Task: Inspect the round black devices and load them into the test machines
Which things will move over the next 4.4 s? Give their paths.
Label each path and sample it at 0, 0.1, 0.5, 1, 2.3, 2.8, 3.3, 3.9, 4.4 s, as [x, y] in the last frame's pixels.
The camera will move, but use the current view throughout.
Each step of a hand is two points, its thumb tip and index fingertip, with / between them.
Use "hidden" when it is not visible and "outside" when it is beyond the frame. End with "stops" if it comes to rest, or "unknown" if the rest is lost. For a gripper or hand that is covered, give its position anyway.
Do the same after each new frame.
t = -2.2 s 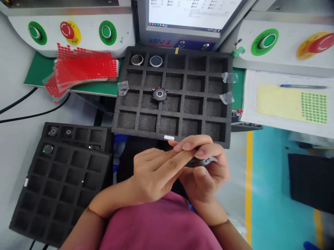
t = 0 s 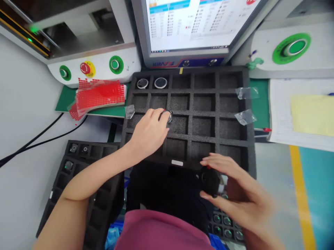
round black smartwatch with lit display: [211, 181] [207, 181] [207, 158] [189, 116] stops
round black smartwatch with dark display: [166, 117] [167, 117] [164, 107] [156, 112] [161, 106] [160, 105] [163, 102] [166, 115] [166, 115]
left hand: [165, 128]/[168, 117] [165, 124]/[167, 111] [172, 116]/[169, 100] [157, 120]/[157, 107] [157, 113]/[161, 103] [155, 113]/[161, 102] [158, 109]/[160, 94] [235, 190]/[231, 173] [210, 196]/[238, 199]
right hand: [199, 187]/[209, 166] [197, 188]/[204, 166] [202, 160]/[207, 146] [187, 121]/[185, 113] unknown

